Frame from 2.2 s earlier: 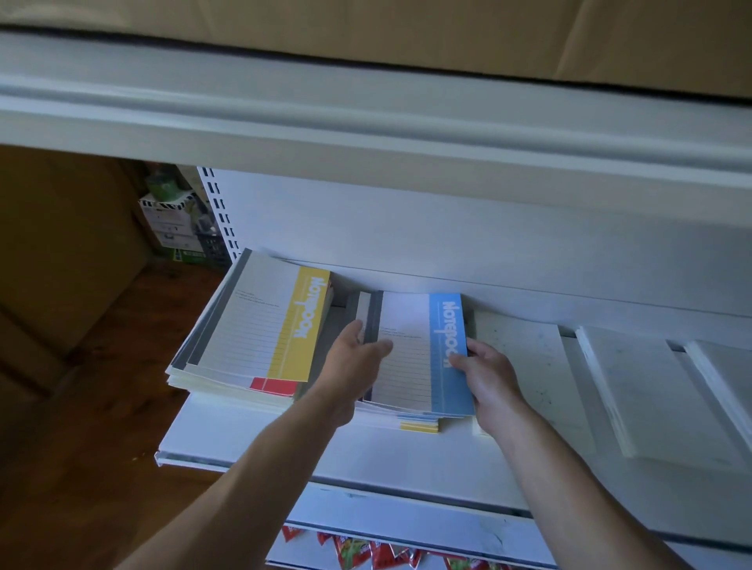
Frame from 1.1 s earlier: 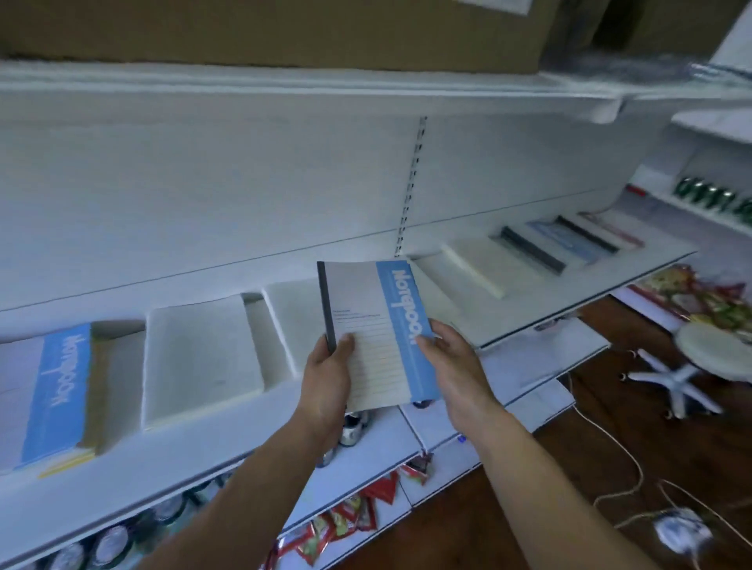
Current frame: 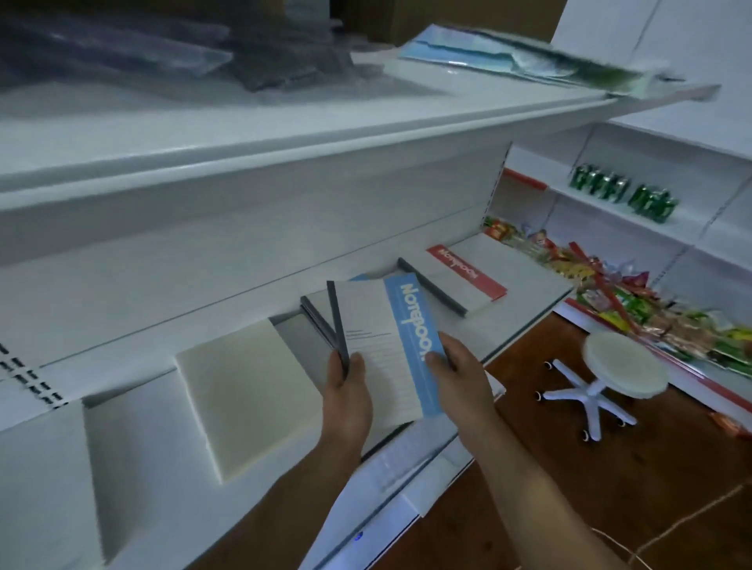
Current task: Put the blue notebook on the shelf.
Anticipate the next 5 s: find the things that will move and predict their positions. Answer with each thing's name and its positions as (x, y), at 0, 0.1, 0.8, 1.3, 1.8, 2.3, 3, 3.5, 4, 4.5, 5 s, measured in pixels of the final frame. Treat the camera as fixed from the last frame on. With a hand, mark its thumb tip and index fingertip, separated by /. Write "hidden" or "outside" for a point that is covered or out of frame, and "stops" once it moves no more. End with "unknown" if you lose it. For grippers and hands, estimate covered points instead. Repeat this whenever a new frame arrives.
blue-striped notebooks: (385, 349) (381, 331) (362, 327) (362, 326) (365, 324) stops
left hand: (355, 353)/(364, 342) (355, 339)/(364, 327) (352, 328)/(343, 311) (350, 307)/(332, 312) (362, 310)/(324, 304) outside unknown
right hand: (431, 352)/(421, 333) (427, 330)/(418, 314) (396, 311)/(389, 292) (395, 312)/(393, 288) (399, 301)/(390, 293) (210, 447)/(192, 431) unknown

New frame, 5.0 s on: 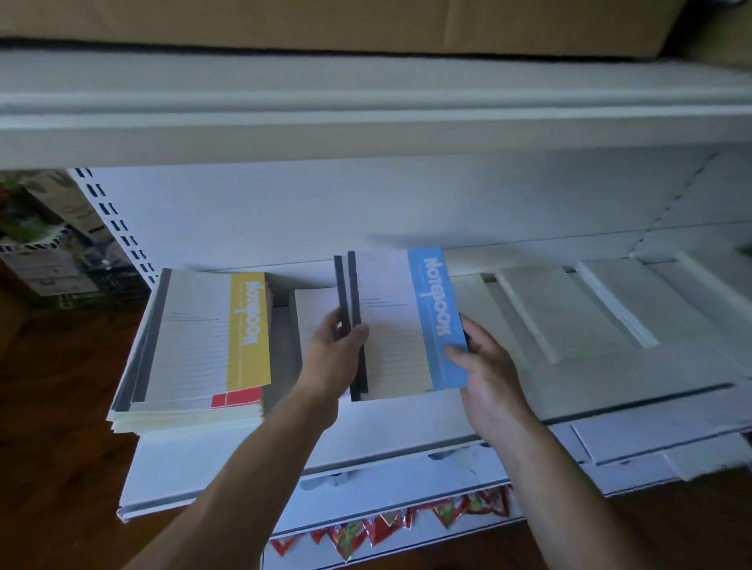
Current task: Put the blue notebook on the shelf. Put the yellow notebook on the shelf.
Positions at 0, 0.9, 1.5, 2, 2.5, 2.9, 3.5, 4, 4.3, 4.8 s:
blue-striped notebooks: (402, 323) outside outside outside outside outside outside stops
left hand: (361, 324)/(367, 310) outside outside outside outside outside outside outside outside outside
right hand: (446, 355)/(432, 319) outside outside outside outside outside outside outside outside outside

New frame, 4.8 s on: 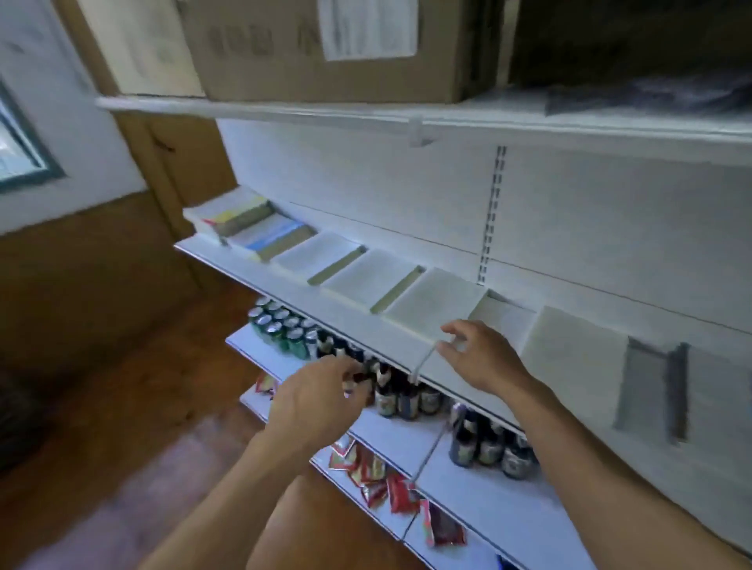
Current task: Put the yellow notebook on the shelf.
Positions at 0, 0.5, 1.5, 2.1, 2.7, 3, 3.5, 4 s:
yellow-striped notebook bundle: (228, 206) (228, 206) (228, 206) (231, 213) (238, 207) (253, 223) (288, 306) (423, 410)
left hand: (369, 373)/(362, 363) (203, 318)/(199, 316) (205, 208)/(213, 197) (203, 209)/(214, 198) (214, 196)/(226, 190) (236, 217)/(244, 217) (275, 286)/(285, 282) (408, 369)/(423, 362)
right hand: (435, 339)/(440, 324) (258, 282)/(263, 275) (223, 209)/(231, 214) (232, 218)/(233, 214) (234, 207)/(240, 198) (244, 228)/(252, 213) (279, 327)/(297, 310) (424, 451)/(444, 445)

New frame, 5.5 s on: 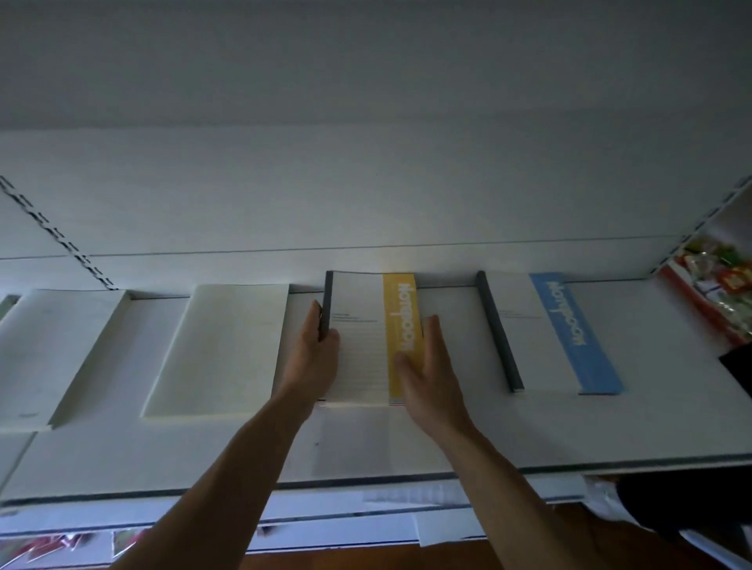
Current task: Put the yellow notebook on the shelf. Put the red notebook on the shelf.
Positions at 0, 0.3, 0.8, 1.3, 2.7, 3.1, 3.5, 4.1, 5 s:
left hand: (331, 332)/(343, 316) (335, 326)/(349, 304) (341, 314)/(339, 298) (210, 392)/(204, 371) outside outside outside outside outside
right hand: (397, 351)/(427, 312) (396, 350)/(422, 311) (397, 349)/(420, 313) (310, 332)/(309, 312) outside outside outside outside outside

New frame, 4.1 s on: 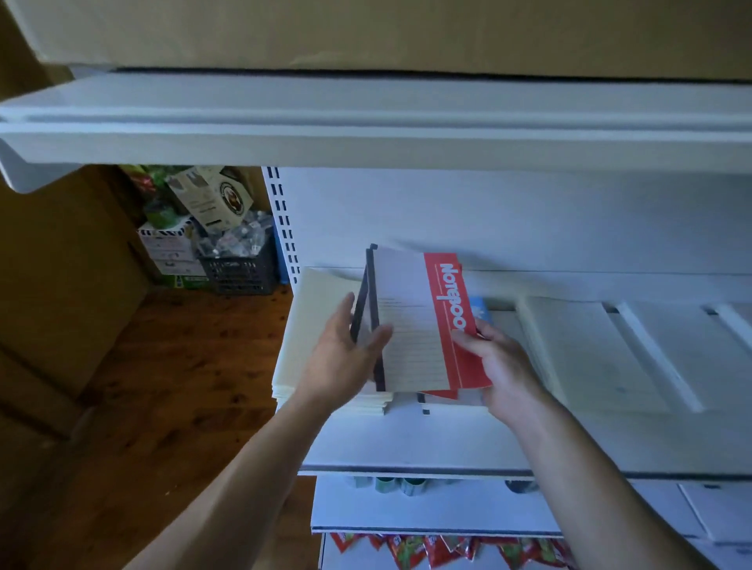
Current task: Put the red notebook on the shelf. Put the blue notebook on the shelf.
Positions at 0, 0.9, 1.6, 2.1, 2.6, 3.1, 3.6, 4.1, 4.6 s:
red-striped notebooks: (423, 321) outside outside outside outside outside outside outside hidden
left hand: (392, 318)/(370, 291) outside outside outside outside outside outside outside outside
right hand: (447, 333)/(443, 320) outside outside outside outside outside outside outside outside

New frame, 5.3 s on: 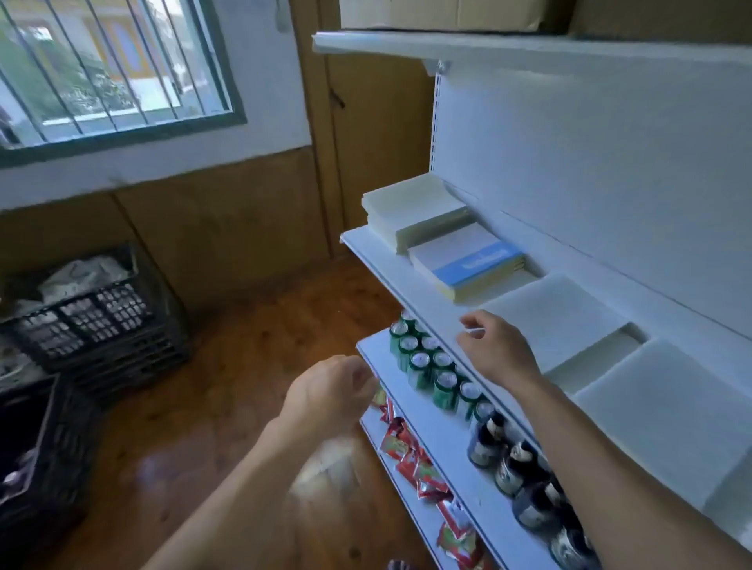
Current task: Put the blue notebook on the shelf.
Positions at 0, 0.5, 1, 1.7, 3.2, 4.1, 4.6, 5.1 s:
blue-striped notebooks: (464, 254) (464, 254) (456, 259) (459, 266) (552, 326) hidden hidden hidden
left hand: (374, 371)/(365, 375) (435, 248)/(442, 247) (431, 249)/(454, 243) (435, 254)/(451, 233) (513, 298)/(534, 269) unknown
right hand: (461, 330)/(461, 317) (475, 256)/(497, 251) (465, 261)/(470, 267) (467, 266)/(479, 265) (585, 333)/(587, 329) unknown

